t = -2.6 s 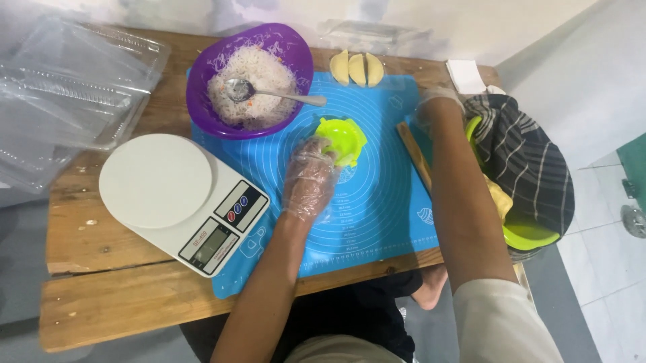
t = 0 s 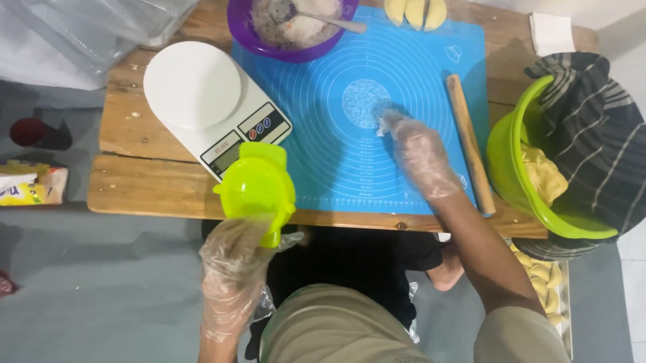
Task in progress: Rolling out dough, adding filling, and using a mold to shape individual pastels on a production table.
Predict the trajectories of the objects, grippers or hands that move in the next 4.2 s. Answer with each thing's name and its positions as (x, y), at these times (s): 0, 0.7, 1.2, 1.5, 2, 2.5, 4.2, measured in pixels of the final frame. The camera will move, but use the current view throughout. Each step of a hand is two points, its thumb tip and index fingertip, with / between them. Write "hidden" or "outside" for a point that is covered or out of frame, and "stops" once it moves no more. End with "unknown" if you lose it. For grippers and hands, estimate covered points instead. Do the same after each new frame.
lime green pastry mold: (257, 192) (240, 197) (232, 192) (217, 196) (229, 194) (319, 175) (342, 158)
crumpled white tissue: (385, 124) (329, 228) (300, 251) (298, 159) (316, 180) (415, 75) (350, 79)
left hand: (277, 237)/(268, 221) (262, 241)/(253, 222) (255, 233)/(241, 217) (245, 239)/(226, 226) (249, 237)/(239, 219) (323, 221)/(322, 216) (296, 193)/(299, 161)
right hand: (384, 124)/(378, 117) (354, 212)/(329, 214) (324, 229)/(324, 238) (305, 184)/(287, 184) (327, 179)/(314, 192) (430, 64)/(425, 77) (351, 82)/(352, 92)

